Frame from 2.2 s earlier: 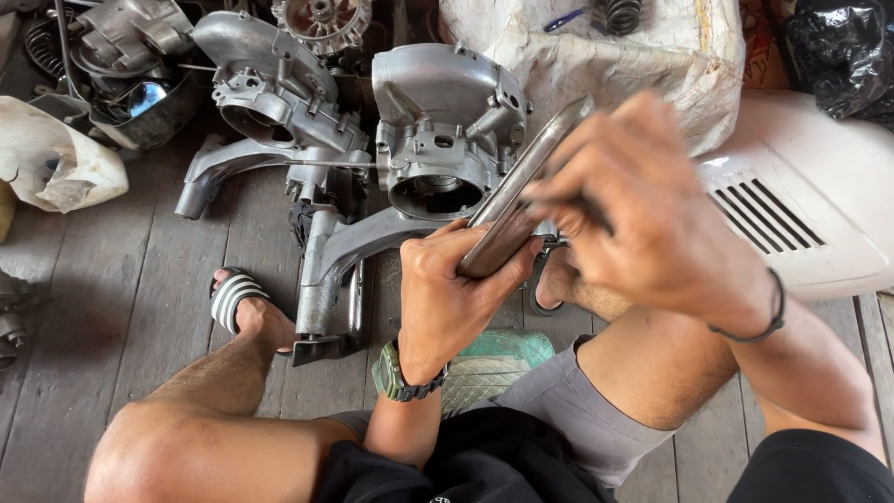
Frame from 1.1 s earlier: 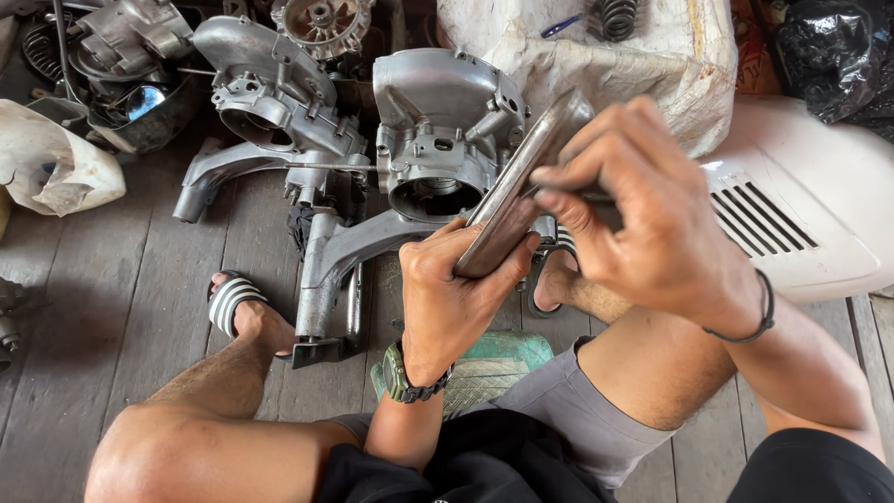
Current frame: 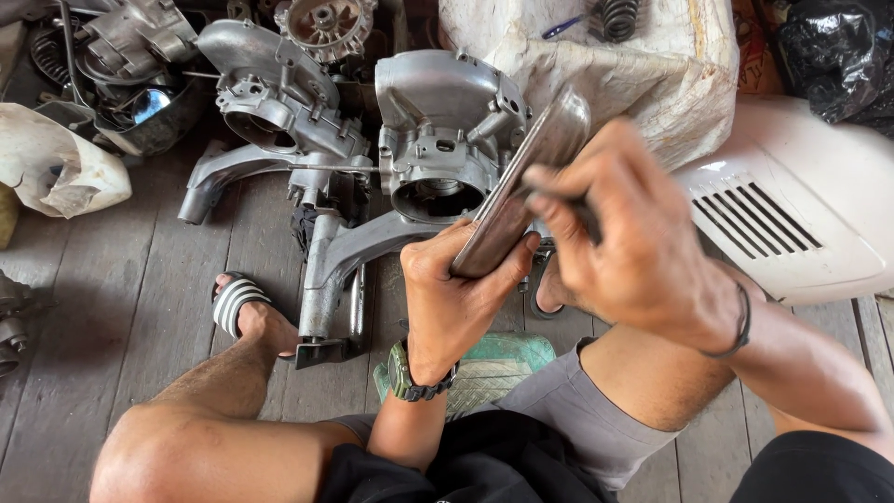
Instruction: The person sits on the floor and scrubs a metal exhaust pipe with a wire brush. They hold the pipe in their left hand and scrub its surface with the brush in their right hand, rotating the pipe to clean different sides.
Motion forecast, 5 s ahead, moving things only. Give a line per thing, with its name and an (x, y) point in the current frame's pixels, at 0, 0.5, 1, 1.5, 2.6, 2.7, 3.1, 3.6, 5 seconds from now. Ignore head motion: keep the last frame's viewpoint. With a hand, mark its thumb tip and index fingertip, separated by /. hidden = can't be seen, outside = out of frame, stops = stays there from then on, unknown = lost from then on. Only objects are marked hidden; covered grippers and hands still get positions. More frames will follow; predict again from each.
small dark scraping tool: (570, 205) (589, 173) (603, 160) (592, 178) (599, 174) (583, 201) (596, 182) (595, 184) (583, 191)
left hand: (530, 238)/(478, 279) (530, 236)/(481, 274) (534, 241)/(486, 280) (537, 242)/(492, 281) (536, 240)/(498, 275) (535, 242)/(509, 263) (535, 242)/(503, 274) (535, 243)/(505, 270) (530, 234)/(485, 277)
right hand: (532, 203)/(548, 184) (550, 168)/(577, 164) (565, 151)/(592, 145) (551, 172)/(577, 163) (560, 162)/(585, 154) (542, 189)/(562, 176) (560, 167)/(582, 159) (557, 170)/(581, 166) (545, 181)/(565, 172)

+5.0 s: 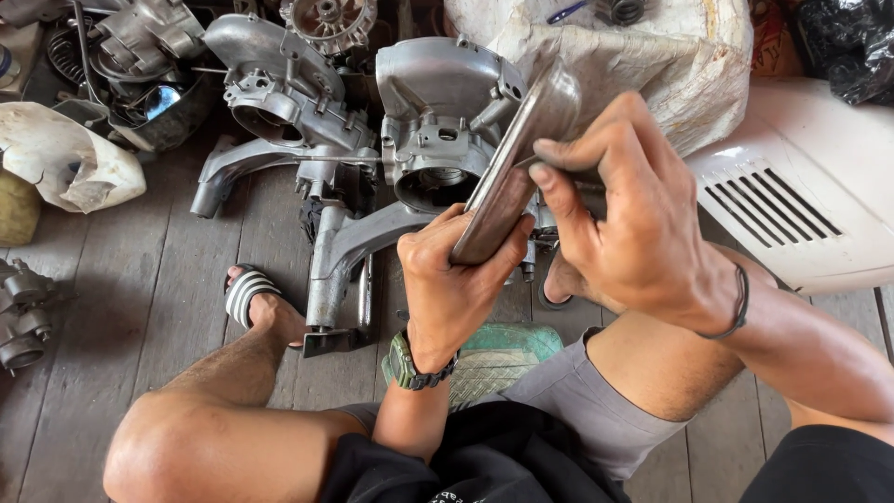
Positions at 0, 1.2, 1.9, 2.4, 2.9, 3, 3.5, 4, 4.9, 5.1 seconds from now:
small dark scraping tool: (578, 173) (554, 215) (555, 218) (564, 218) (550, 229) (563, 205) (562, 207) (577, 189) (557, 220) (577, 187)
left hand: (528, 219)/(482, 263) (524, 225)/(497, 254) (522, 229)/(493, 254) (525, 228)/(510, 240) (520, 222)/(491, 250) (521, 223)/(506, 232) (520, 222)/(501, 238) (527, 223)/(487, 260) (517, 240)/(482, 265) (530, 229)/(487, 265)
right hand: (540, 164)/(561, 155) (523, 215)/(533, 212) (511, 223)/(530, 213) (523, 218)/(541, 210) (512, 227)/(525, 220) (522, 207)/(540, 196) (517, 212)/(536, 203) (529, 179)/(553, 177) (516, 221)/(529, 210) (529, 182)/(564, 176)

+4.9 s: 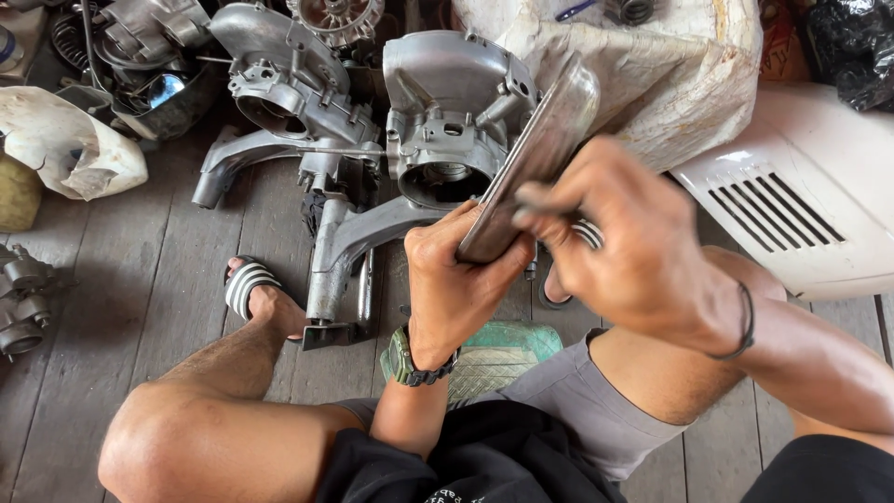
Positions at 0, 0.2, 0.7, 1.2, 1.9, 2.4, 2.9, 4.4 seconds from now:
small dark scraping tool: (564, 214) (586, 181) (585, 175) (588, 177) (596, 136) (591, 176) (568, 195) (572, 208)
left hand: (522, 234)/(486, 259) (536, 223)/(491, 258) (531, 219)/(506, 237) (530, 223)/(508, 235) (458, 195)/(440, 244) (455, 193)/(445, 248) (439, 186)/(431, 241) (530, 232)/(504, 245)
right hand: (522, 214)/(536, 204) (536, 175)/(572, 169) (538, 169)/(567, 163) (535, 171)/(567, 164) (561, 129)/(574, 117) (534, 166)/(553, 158) (518, 190)/(537, 189) (518, 196)/(539, 194)

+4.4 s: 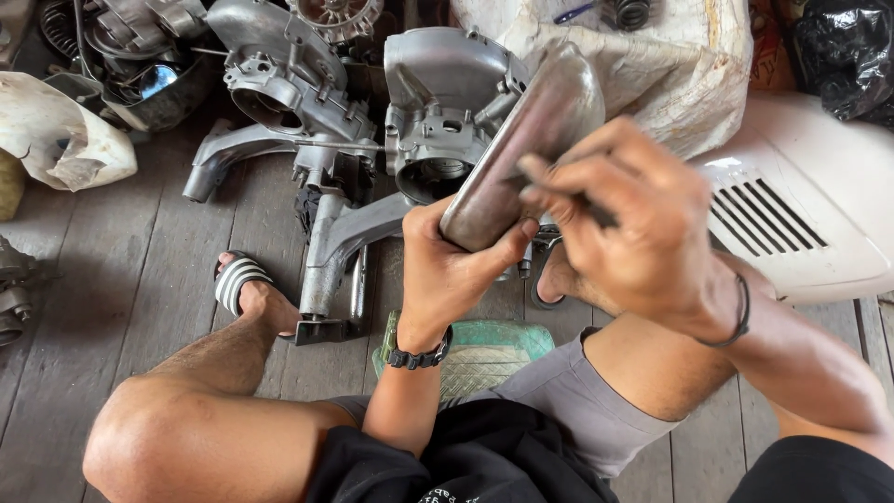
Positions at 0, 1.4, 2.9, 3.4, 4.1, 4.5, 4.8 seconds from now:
curved metal cover: (521, 151) (528, 150) (529, 158) (534, 164) stops
small dark scraping tool: (576, 200) (550, 215) (591, 185) (577, 204) (599, 161) (562, 223) (554, 227)
left hand: (532, 224)/(506, 237) (521, 227)/(482, 253) (532, 225)/(477, 260) (531, 232)/(485, 259) (538, 231)/(489, 266) (523, 241)/(491, 259) (519, 242)/(496, 257)
right hand: (522, 187)/(543, 186) (510, 218)/(521, 204) (530, 186)/(547, 166) (526, 202)/(539, 183) (556, 162)/(588, 152) (515, 232)/(533, 216) (522, 229)/(533, 225)

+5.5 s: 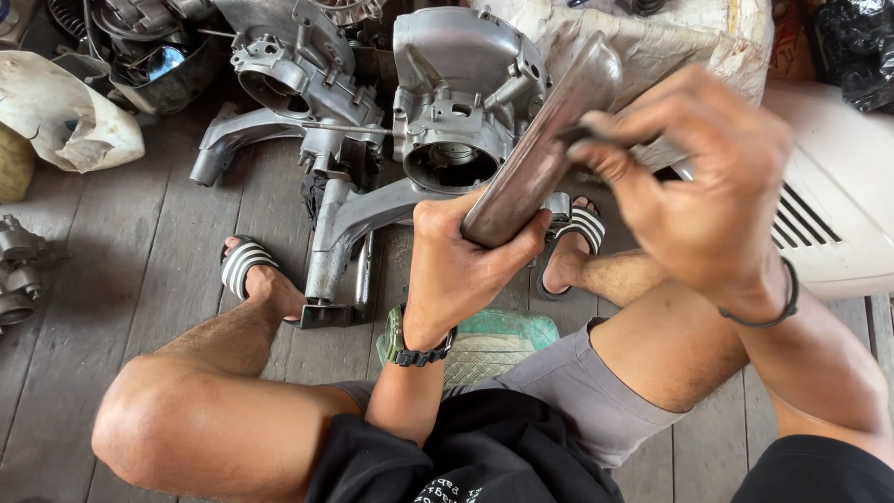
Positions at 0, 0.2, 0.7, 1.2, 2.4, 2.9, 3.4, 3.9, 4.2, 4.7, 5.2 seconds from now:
curved metal cover: (543, 144) (539, 148) (548, 154) (550, 153) (527, 143) (513, 138) (507, 143) (511, 150) (502, 147) (518, 145) (523, 150)
small dark scraping tool: (610, 141) (589, 192) (603, 191) (631, 141) (603, 148) (599, 115) (557, 185) (571, 194) (527, 188) (608, 162) (620, 154)
left hand: (540, 213)/(488, 246) (534, 217)/(501, 242) (543, 224)/(483, 251) (544, 223)/(481, 250) (527, 222)/(481, 246) (511, 213)/(451, 247) (512, 214)/(503, 216) (522, 219)/(459, 257) (510, 217)/(462, 253) (522, 220)/(471, 251) (525, 219)/(472, 248)
right hand: (564, 136)/(593, 127) (534, 185)/(553, 180) (550, 186)/(567, 171) (583, 144)/(621, 129) (552, 139)/(584, 130) (556, 101)/(593, 96) (513, 180)/(528, 165) (527, 184)/(536, 180) (519, 192)/(522, 166) (553, 142)/(571, 149) (562, 132)/(590, 121)

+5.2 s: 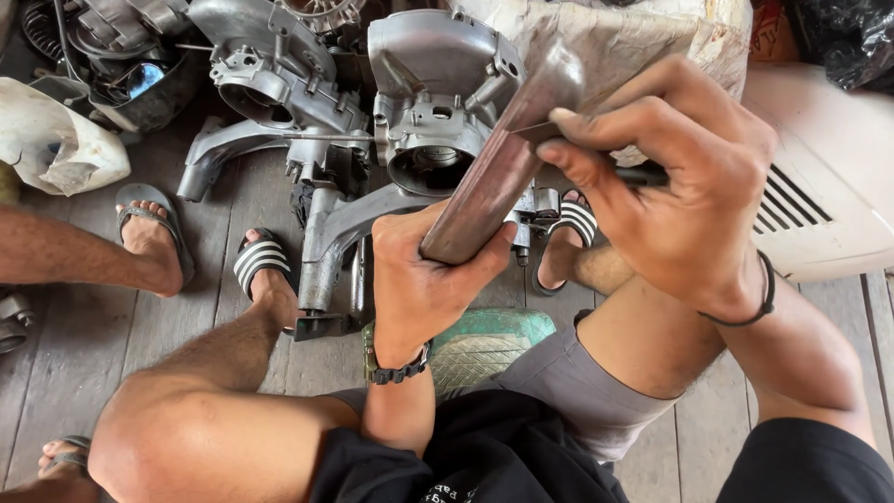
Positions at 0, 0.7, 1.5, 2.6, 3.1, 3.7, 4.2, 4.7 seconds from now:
small dark scraping tool: (598, 156) (523, 223) (594, 165) (596, 152) (565, 201) (561, 210) (547, 219) (568, 206)
left hand: (509, 225)/(458, 257) (491, 234)/(491, 199) (504, 229)/(453, 264) (505, 234)/(441, 271) (502, 234)/(462, 263) (508, 235)/(465, 264) (509, 236)/(457, 268) (515, 235)/(465, 262)
right hand: (539, 137)/(566, 125) (486, 221)/(500, 214) (534, 150)/(568, 147) (537, 141)/(570, 136) (505, 186)/(525, 179) (504, 198)/(522, 189) (507, 211)/(521, 204) (514, 195)/(536, 194)

